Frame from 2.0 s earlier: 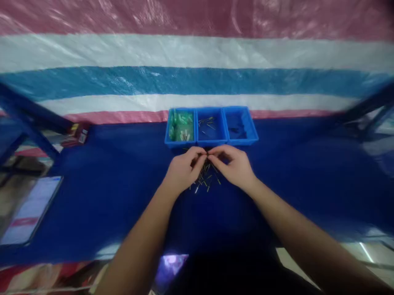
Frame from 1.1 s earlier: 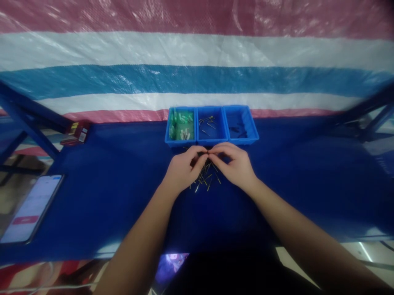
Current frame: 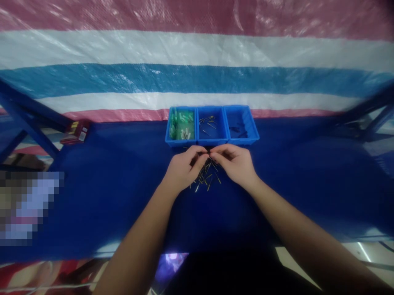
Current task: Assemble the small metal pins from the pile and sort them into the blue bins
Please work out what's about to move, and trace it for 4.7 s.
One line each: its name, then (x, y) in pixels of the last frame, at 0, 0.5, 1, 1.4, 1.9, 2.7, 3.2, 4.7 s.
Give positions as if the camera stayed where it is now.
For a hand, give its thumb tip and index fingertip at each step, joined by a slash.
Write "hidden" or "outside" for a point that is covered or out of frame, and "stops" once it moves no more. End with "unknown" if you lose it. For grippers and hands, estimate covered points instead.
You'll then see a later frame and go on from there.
small dark pin: (209, 152) (208, 153) (209, 153) (207, 153) (209, 153) (210, 152) (206, 153) (230, 137)
right hand: (211, 154)/(210, 152) (212, 154)/(209, 153) (213, 153)/(211, 161) (210, 156)/(208, 154) (213, 153)/(211, 158) (213, 153)/(210, 155) (212, 157)/(207, 154) (232, 135)/(233, 135)

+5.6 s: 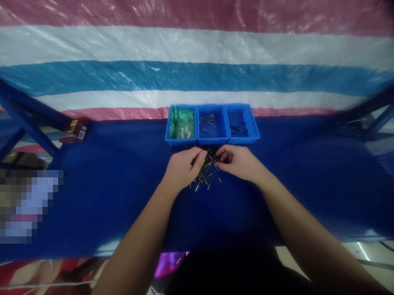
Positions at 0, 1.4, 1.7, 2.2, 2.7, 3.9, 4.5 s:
left hand: (205, 153)/(205, 157) (211, 161)/(214, 152) (210, 159)/(212, 157) (206, 155)/(206, 148) (206, 155)/(206, 153) stops
right hand: (218, 164)/(217, 158) (210, 158)/(216, 143) (210, 162)/(214, 145) (212, 152)/(213, 148) (210, 155)/(210, 150) stops

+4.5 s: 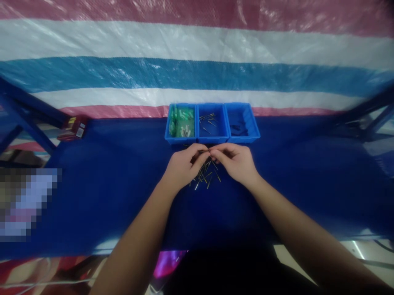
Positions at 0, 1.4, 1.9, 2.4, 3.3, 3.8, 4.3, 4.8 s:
thin metal pin: (209, 150) (208, 149) (208, 149) (209, 150) (211, 153) (225, 136) hidden hidden
right hand: (211, 152)/(210, 151) (212, 151)/(209, 149) (211, 154)/(207, 150) (212, 152)/(210, 149) (212, 147)/(216, 164) (229, 131)/(227, 146) (219, 147)/(220, 149) (216, 159)/(218, 158)

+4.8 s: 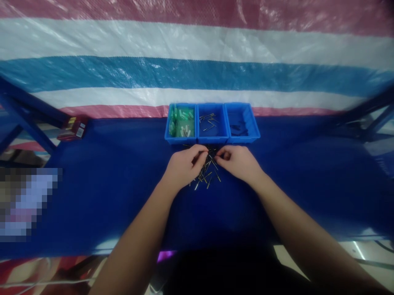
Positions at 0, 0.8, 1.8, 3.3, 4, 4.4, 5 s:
thin metal pin: hidden (216, 149) (209, 149) stops
right hand: (216, 159)/(218, 158) (218, 148)/(220, 148) (214, 151)/(214, 148) (211, 153)/(211, 149) stops

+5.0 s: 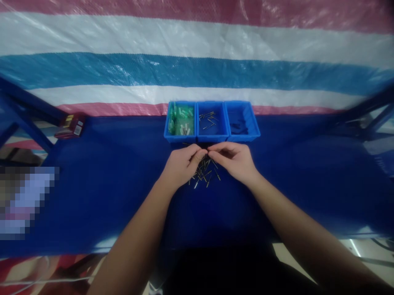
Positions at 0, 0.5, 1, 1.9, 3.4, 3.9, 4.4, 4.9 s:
left hand: (205, 152)/(202, 158) (205, 152)/(205, 153) (206, 152)/(208, 148) (205, 152)/(205, 151) (205, 152)/(204, 154) (207, 154)/(207, 149) (207, 152)/(204, 155) (210, 155)/(208, 151)

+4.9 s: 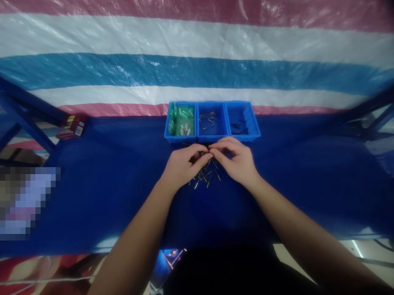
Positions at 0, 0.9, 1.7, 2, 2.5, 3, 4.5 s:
right hand: (212, 150)/(209, 148) (212, 149)/(214, 155) (211, 152)/(210, 153) (212, 149)/(213, 160) (211, 151)/(211, 155) (214, 147)/(213, 162) (208, 155)/(207, 154)

